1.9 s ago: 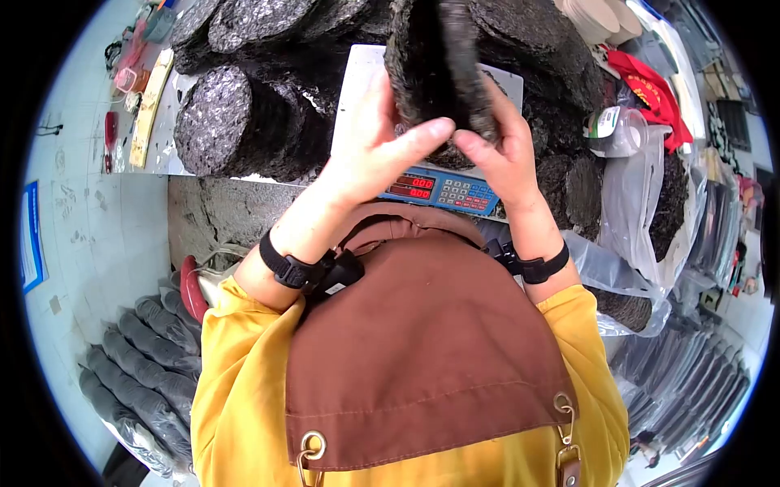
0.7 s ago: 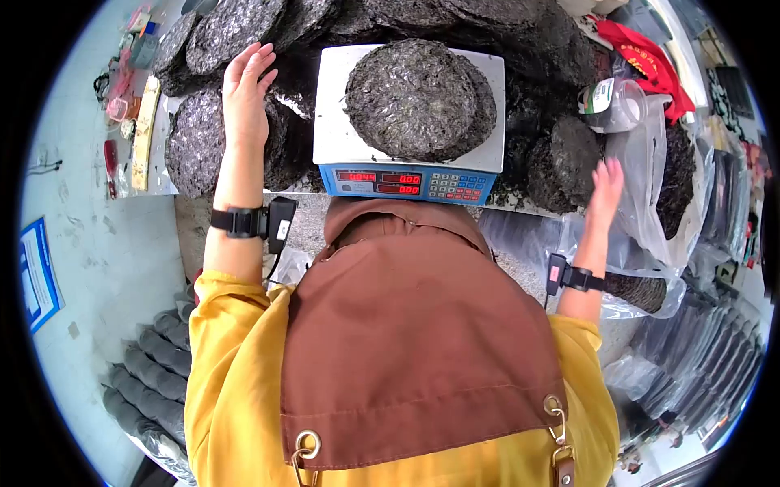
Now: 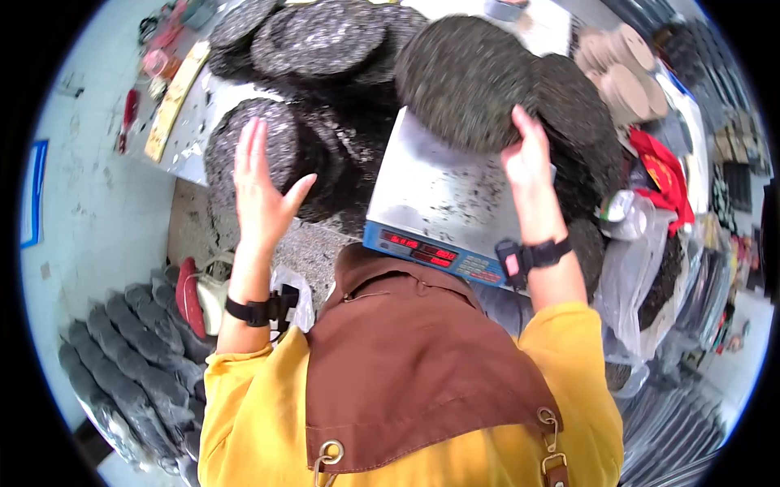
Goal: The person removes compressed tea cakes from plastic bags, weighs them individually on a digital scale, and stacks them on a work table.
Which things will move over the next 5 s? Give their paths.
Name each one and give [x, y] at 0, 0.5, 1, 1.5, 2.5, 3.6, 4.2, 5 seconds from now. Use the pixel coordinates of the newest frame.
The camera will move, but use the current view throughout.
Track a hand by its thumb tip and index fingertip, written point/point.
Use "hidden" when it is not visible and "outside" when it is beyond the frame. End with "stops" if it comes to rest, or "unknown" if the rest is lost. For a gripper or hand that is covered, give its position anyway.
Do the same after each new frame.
round dark cake: [468, 83] [440, 53] hidden hidden hidden hidden hidden hidden
round glossy dark cake: [251, 152] [251, 152] [351, 100] [474, 187] hidden hidden hidden hidden
round dark cake: [585, 253] [585, 253] [585, 253] [585, 253] [585, 253] [585, 253] [489, 204] [475, 190]
left hand: [310, 172]/[275, 122] [265, 194]/[249, 151] [328, 172]/[320, 141] [389, 225]/[402, 184] [390, 221]/[397, 192] [316, 166]/[310, 128] [468, 177]/[463, 152] [452, 236]/[491, 208]
right hand: [515, 108]/[514, 99] [508, 147]/[506, 136] [521, 223]/[523, 198] [552, 275]/[580, 260] [543, 253]/[568, 226] [560, 272]/[588, 252] [516, 228]/[527, 213] [571, 215]/[578, 209]

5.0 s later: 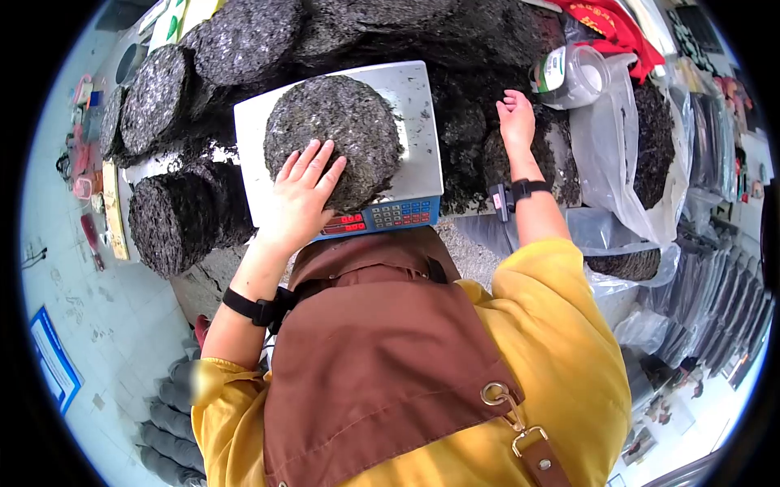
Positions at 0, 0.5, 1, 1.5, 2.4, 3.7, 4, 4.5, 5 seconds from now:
round dark cake: [333, 142] [333, 142] [269, 128] [307, 164] [196, 53] hidden hidden hidden hidden
small dark cake fragment: hidden [459, 164] [386, 127] hidden hidden hidden hidden hidden hidden
round greenish-black cake: hidden hidden hidden hidden hidden hidden [445, 116] [223, 175] hidden
round dark cake: [518, 158] [518, 158] [518, 158] [518, 158] hidden [524, 153] [469, 104] [276, 127] [336, 134]
left hand: [324, 206]/[343, 155] [315, 193]/[344, 154] [271, 173]/[258, 142] [242, 191]/[206, 152] [188, 263]/[148, 233] [330, 205]/[325, 169] [366, 230]/[361, 136] [204, 226]/[202, 191] [236, 162]/[239, 147]
right hand: [495, 104]/[501, 94] [463, 171]/[461, 154] [405, 133]/[402, 109] [513, 119]/[518, 95] [268, 17]/[280, 10] [539, 170]/[548, 149] [494, 194]/[507, 141] [299, 195]/[304, 140] [477, 145]/[488, 124]

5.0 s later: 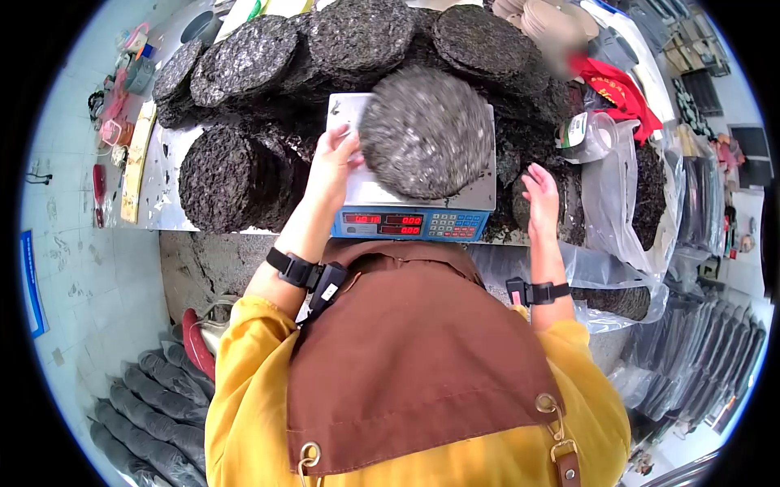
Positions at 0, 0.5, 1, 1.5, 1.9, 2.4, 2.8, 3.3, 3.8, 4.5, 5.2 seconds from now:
round dark cake: [425, 131] [425, 131] [443, 103] [448, 21] hidden hidden hidden hidden hidden hidden hidden
round glossy dark cake: [217, 179] [217, 179] [217, 179] [217, 179] [201, 189] [368, 153] [394, 149] [394, 149] hidden hidden hidden
round dark cake: hidden hidden hidden hidden hidden hidden hidden [477, 115] [393, 152] hidden hidden
round dark cake: [535, 197] [535, 197] [535, 197] [535, 197] [535, 197] [535, 197] [595, 189] [505, 123] [428, 133] [407, 151] [407, 151]
left hand: [346, 132]/[344, 124] [294, 117]/[286, 105] [343, 166]/[331, 135] [236, 221]/[210, 182] [223, 213]/[212, 184] [336, 162]/[324, 155] [407, 181]/[404, 138] [477, 180]/[466, 106] [367, 145]/[367, 137] [314, 112]/[308, 104] [404, 196]/[401, 132]
right hand: [527, 174]/[534, 161] [594, 132]/[592, 119] [478, 119]/[481, 104] [486, 33]/[502, 31] [552, 170]/[565, 158] [518, 215]/[535, 190] [599, 217]/[603, 204] [491, 176]/[502, 132] [460, 190]/[446, 159] [530, 130]/[532, 120] [521, 165]/[535, 161]

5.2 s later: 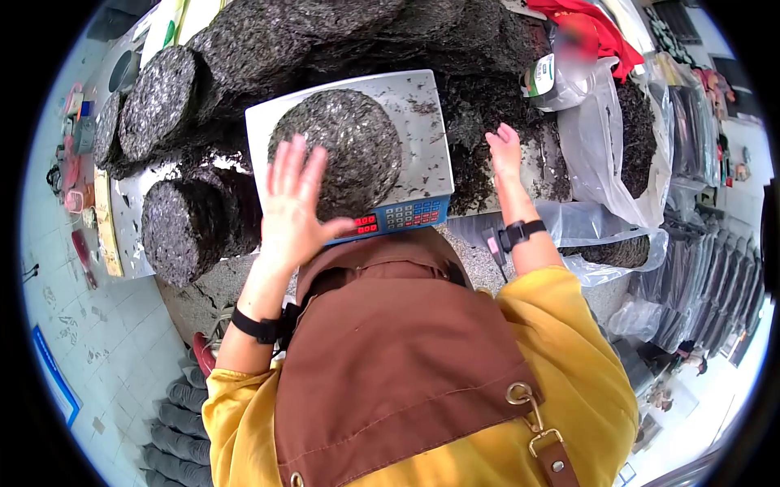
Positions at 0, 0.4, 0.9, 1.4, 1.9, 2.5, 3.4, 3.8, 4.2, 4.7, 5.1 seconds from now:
round dark cake: [335, 152] [331, 147] [328, 152] [328, 152] [254, 113] [172, 62] hidden hidden hidden hidden hidden
round glossy dark cake: [173, 231] [173, 231] [173, 231] [173, 231] [173, 231] [173, 231] [337, 151] [323, 149] stops
tall stack of dark cakes: [612, 252] [612, 252] [612, 252] [612, 252] [612, 252] [612, 252] [612, 252] [612, 252] [612, 252] [631, 248] [628, 254]
left hand: [338, 210]/[312, 145] [313, 205]/[328, 158] [334, 221]/[335, 172] [229, 183]/[186, 162] [203, 268]/[150, 235] [189, 272]/[167, 240] [328, 212]/[342, 179] [538, 224]/[553, 205] [596, 262]/[585, 247] [622, 240]/[608, 228] [614, 248]/[597, 227]
right hand: [481, 128]/[498, 119] [487, 117]/[489, 113] [411, 121]/[412, 102] [446, 98]/[444, 87] [283, 103]/[292, 78] [246, 89]/[268, 63] [509, 309]/[511, 290] [566, 308]/[569, 300] [636, 259]/[642, 256] [645, 243]/[636, 240] [648, 271]/[640, 262]

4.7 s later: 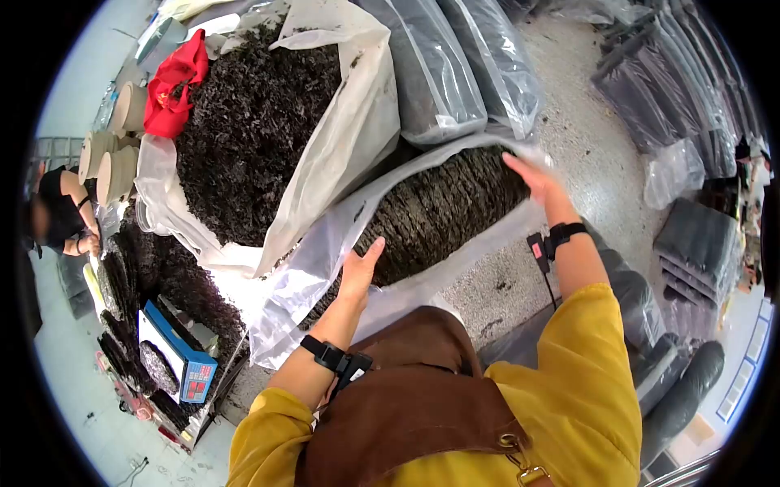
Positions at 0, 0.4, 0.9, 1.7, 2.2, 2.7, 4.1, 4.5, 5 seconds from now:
tall stack of dark cakes: [441, 212] [407, 253] [147, 354] [174, 317] stops
round dark cake: hidden hidden hidden [147, 347] [80, 335] [142, 379] [155, 367] [155, 367] hidden
round dark cake: hidden hidden hidden hidden [148, 354] [148, 354] [109, 389] [124, 386] [141, 393]
left hand: [382, 238]/[369, 228] [342, 285]/[325, 262] [183, 319]/[199, 302] outside [155, 479]/[147, 481] [150, 432]/[144, 427] [164, 385]/[158, 374] [166, 402]/[147, 390] [140, 407]/[132, 401]
right hand: [504, 152]/[501, 153] [552, 192]/[531, 184] [175, 443]/[122, 403] [180, 357]/[148, 358] [102, 369]/[92, 344] [156, 393]/[140, 388] [142, 393]/[127, 384] [146, 385]/[131, 378] [127, 380]/[110, 370]

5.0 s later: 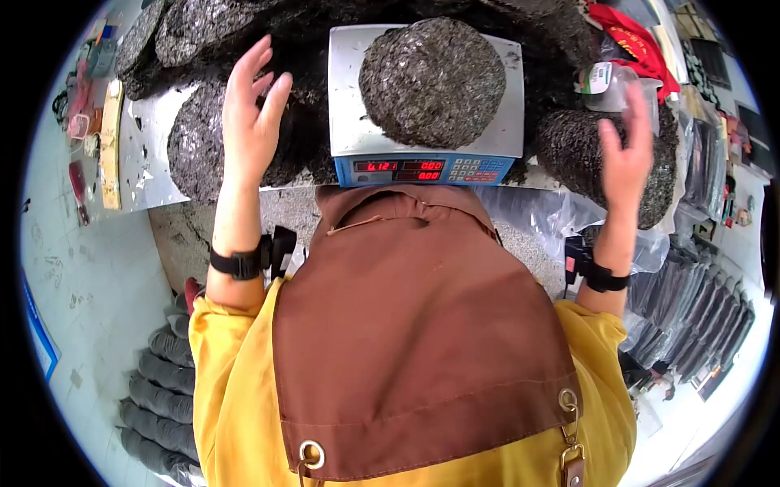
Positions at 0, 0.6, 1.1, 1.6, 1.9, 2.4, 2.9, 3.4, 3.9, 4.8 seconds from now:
round dark cake: [433, 83] [444, 88] [439, 92] [439, 92] [439, 92] [439, 92] [504, 7] outside hidden hidden
round glossy dark cake: [205, 146] [205, 146] [205, 146] [205, 146] [205, 146] [205, 146] [205, 146] [205, 146] [298, 37] [453, 99]
round dark cake: [642, 177] [642, 177] [642, 177] [642, 177] [642, 177] [642, 177] [642, 177] [642, 177] [642, 177] [552, 69]
left hand: [290, 75]/[270, 39] [402, 73]/[378, 46] [450, 115]/[459, 66] [453, 108]/[462, 68] [452, 108]/[463, 68] [380, 73]/[376, 33] [279, 154]/[237, 98] [222, 191]/[196, 149] [216, 98]/[231, 71] [398, 117]/[397, 73]
right hand: [600, 119]/[623, 84] [492, 103]/[511, 84] [498, 94]/[500, 76] [480, 78]/[478, 63] [546, 100]/[568, 75] [552, 92]/[560, 74] [545, 24]/[536, 11] outside [613, 189]/[650, 168] [565, 164]/[578, 133]

